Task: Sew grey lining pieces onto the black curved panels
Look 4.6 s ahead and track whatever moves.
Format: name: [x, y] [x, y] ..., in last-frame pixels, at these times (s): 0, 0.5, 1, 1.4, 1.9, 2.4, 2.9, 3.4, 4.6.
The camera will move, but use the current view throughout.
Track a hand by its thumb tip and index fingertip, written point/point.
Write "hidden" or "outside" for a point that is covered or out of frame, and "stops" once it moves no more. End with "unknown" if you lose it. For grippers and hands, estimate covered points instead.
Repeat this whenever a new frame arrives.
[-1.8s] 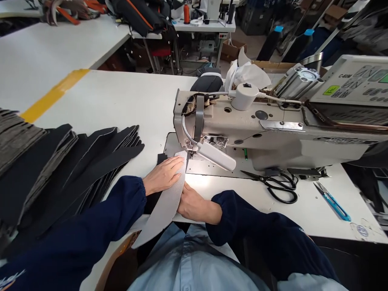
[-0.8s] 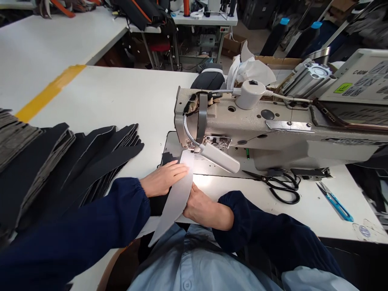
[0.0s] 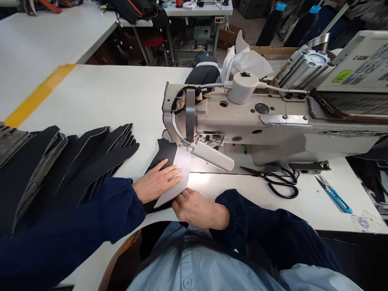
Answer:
long curved grey lining piece: [179, 172] [181, 160] [181, 153] [181, 151] [181, 148] [162, 106] [158, 122] [161, 126] hidden
black curved panel assembly: [160, 165] [163, 147] [163, 146] [162, 139] [161, 133] [157, 128] [155, 133] [175, 151] hidden
left hand: [167, 181]/[180, 180] [175, 165]/[182, 163] [174, 170]/[182, 167] [179, 162]/[182, 163] [183, 163]/[183, 164] [182, 161]/[186, 160] [184, 155]/[186, 155] [170, 129]/[176, 122] unknown
right hand: [180, 205]/[178, 206] [184, 181]/[183, 185] [180, 184]/[179, 187] [181, 179]/[181, 182] [175, 185]/[173, 182] [179, 175]/[178, 175] [179, 172]/[179, 162] [182, 173]/[179, 165] unknown

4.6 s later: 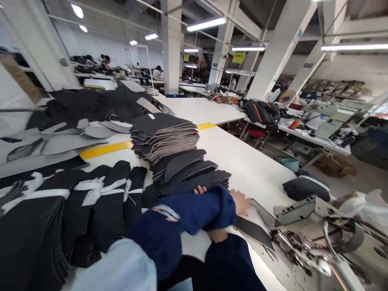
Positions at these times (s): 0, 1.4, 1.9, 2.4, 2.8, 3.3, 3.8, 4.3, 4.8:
narrow black curved strip: hidden [215, 238] [210, 241] [204, 244] [203, 243] [208, 244] [218, 250] [228, 261] [237, 252]
wide grey-backed black panel: [162, 124] hidden [213, 203] [215, 207] [216, 208] [216, 205] [219, 208] [225, 210] [227, 208]

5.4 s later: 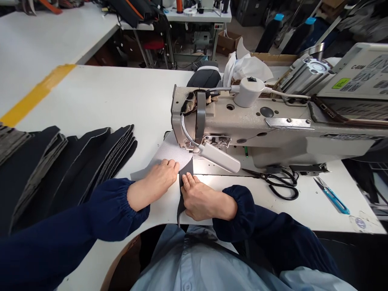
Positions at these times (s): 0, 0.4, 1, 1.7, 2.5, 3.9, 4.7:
narrow black curved strip: [186, 172] [188, 175] [188, 183] [189, 169] [186, 154] [164, 182] [188, 163]
wide grey-backed black panel: [167, 158] [174, 154] [175, 152] [172, 140] [170, 124] [138, 221] [151, 177]
long curved grey lining piece: hidden hidden hidden hidden hidden [8, 181] [162, 211]
left hand: [161, 176]/[173, 172] [172, 179]/[179, 179] [175, 177]/[185, 180] [183, 165]/[188, 168] [184, 149]/[182, 155] [96, 165]/[94, 163] [164, 184]/[174, 182]
right hand: [183, 206]/[181, 184] [187, 200]/[185, 197] [180, 208]/[176, 200] [177, 185]/[177, 176] [172, 179]/[176, 164] [166, 201]/[163, 205] [175, 197]/[173, 192]

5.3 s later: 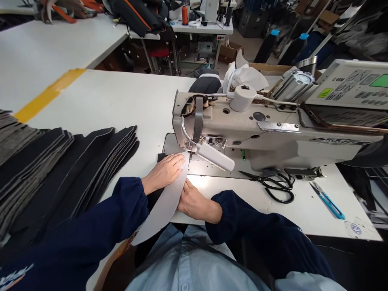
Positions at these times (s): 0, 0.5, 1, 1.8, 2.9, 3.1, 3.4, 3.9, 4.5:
wide grey-backed black panel: [155, 196] [157, 194] [161, 175] [163, 163] [166, 145] [166, 143] [165, 138] [161, 138] [160, 135]
long curved grey lining piece: [164, 205] [168, 202] [176, 187] [180, 173] [182, 157] [183, 154] [182, 149] [165, 119] [162, 116]
left hand: [179, 168]/[185, 162] [181, 166]/[188, 162] [162, 200]/[180, 192] [165, 188]/[183, 180] [172, 168]/[186, 168] [176, 166]/[186, 165] [179, 164]/[181, 166] [187, 165]/[185, 166] [184, 161]/[186, 163]
right hand: [176, 198]/[173, 194] [180, 195]/[177, 194] [175, 210]/[172, 203] [180, 200]/[179, 203] [185, 180]/[184, 183] [184, 178]/[182, 180] [180, 179]/[179, 180] [180, 180]/[177, 179] [180, 172]/[178, 170]

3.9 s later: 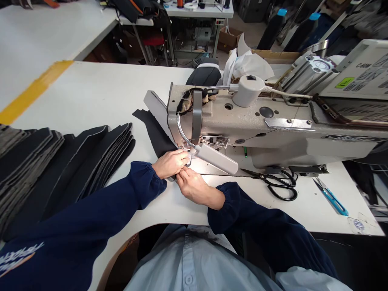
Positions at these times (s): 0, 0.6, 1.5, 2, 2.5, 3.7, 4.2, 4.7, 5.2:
wide grey-backed black panel: [158, 136] [157, 132] [176, 154] hidden hidden hidden hidden hidden hidden
long curved grey lining piece: [161, 115] [158, 112] [161, 126] [6, 141] hidden hidden hidden hidden hidden
narrow black curved strip: hidden hidden [81, 190] [81, 190] [85, 192] [154, 205] [159, 197] [160, 204] [157, 219]
wide grey-backed black panel: hidden hidden outside outside outside [113, 165] [125, 166] [158, 168] [161, 168]
long curved grey lining piece: hidden hidden hidden hidden hidden [83, 186] [94, 176] [109, 174] [109, 174]
left hand: [186, 163]/[184, 164] [183, 159]/[185, 161] [179, 129]/[181, 124] unknown
right hand: [179, 179]/[176, 178] [179, 171]/[177, 169] [180, 173]/[177, 164] [145, 202]/[141, 202] [98, 178]/[86, 180] [166, 199]/[155, 189] [165, 198]/[157, 184] [163, 202]/[162, 188] [163, 199]/[160, 190]

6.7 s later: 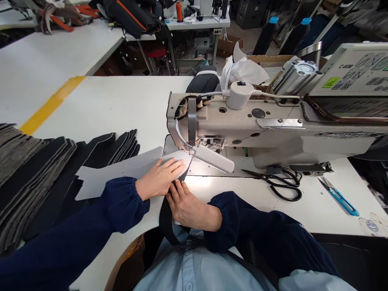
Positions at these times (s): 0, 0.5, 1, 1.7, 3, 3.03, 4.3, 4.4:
narrow black curved strip: [167, 206] [177, 205] [181, 198] [185, 176] [188, 184] [188, 184] [188, 155] [186, 155]
wide grey-backed black panel: [158, 166] [160, 169] [161, 164] [166, 157] [175, 153] [175, 153] [169, 125] [168, 126]
left hand: [168, 178]/[184, 168] [174, 175]/[185, 165] [181, 164]/[185, 157] [168, 172]/[177, 168] [178, 179]/[187, 181] [178, 178]/[187, 181] [184, 152]/[186, 155] [185, 152]/[186, 156]
right hand: [171, 206]/[167, 192] [180, 210]/[175, 193] [182, 208]/[181, 189] [183, 207]/[180, 185] [183, 199]/[180, 195] [182, 199]/[180, 195] [176, 181]/[177, 167] [176, 181]/[177, 167]

